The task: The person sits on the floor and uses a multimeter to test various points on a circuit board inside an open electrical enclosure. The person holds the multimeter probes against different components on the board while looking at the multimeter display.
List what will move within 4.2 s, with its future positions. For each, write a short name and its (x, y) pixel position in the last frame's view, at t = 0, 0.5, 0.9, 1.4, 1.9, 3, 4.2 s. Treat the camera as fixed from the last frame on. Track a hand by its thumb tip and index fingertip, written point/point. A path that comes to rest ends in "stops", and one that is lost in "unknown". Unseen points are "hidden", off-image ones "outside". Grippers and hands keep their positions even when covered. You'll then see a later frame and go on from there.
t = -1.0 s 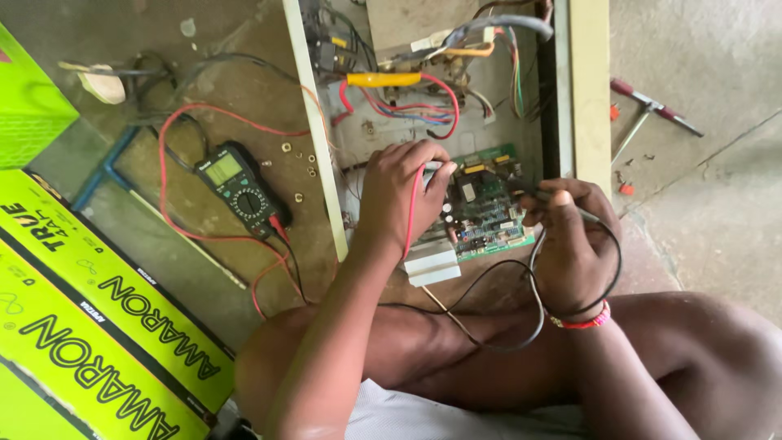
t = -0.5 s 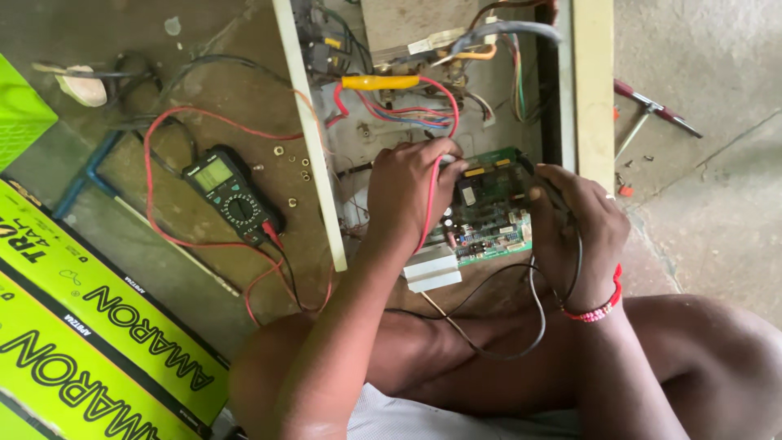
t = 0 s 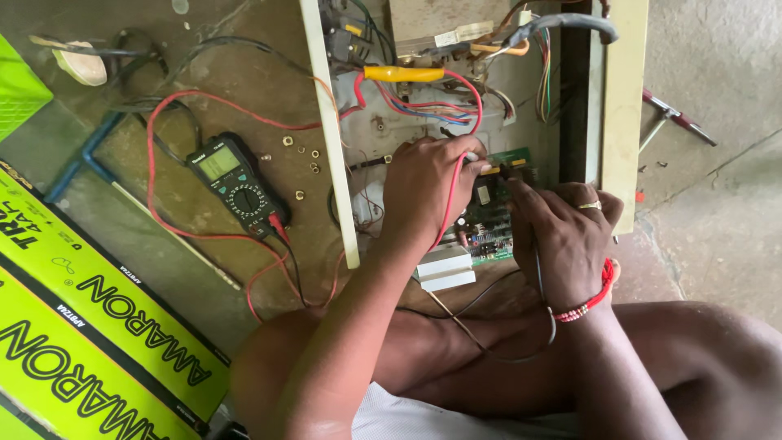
multimeter probe with black lead: (511, 176) (513, 181) (513, 181) (515, 179) (508, 172) (568, 191) (521, 209)
right hand: (515, 208)/(511, 181) (516, 208)/(511, 182) (515, 210)/(512, 183) (517, 206)/(512, 181) (518, 202)/(511, 177) (598, 203)/(592, 196) (517, 211)/(516, 201)

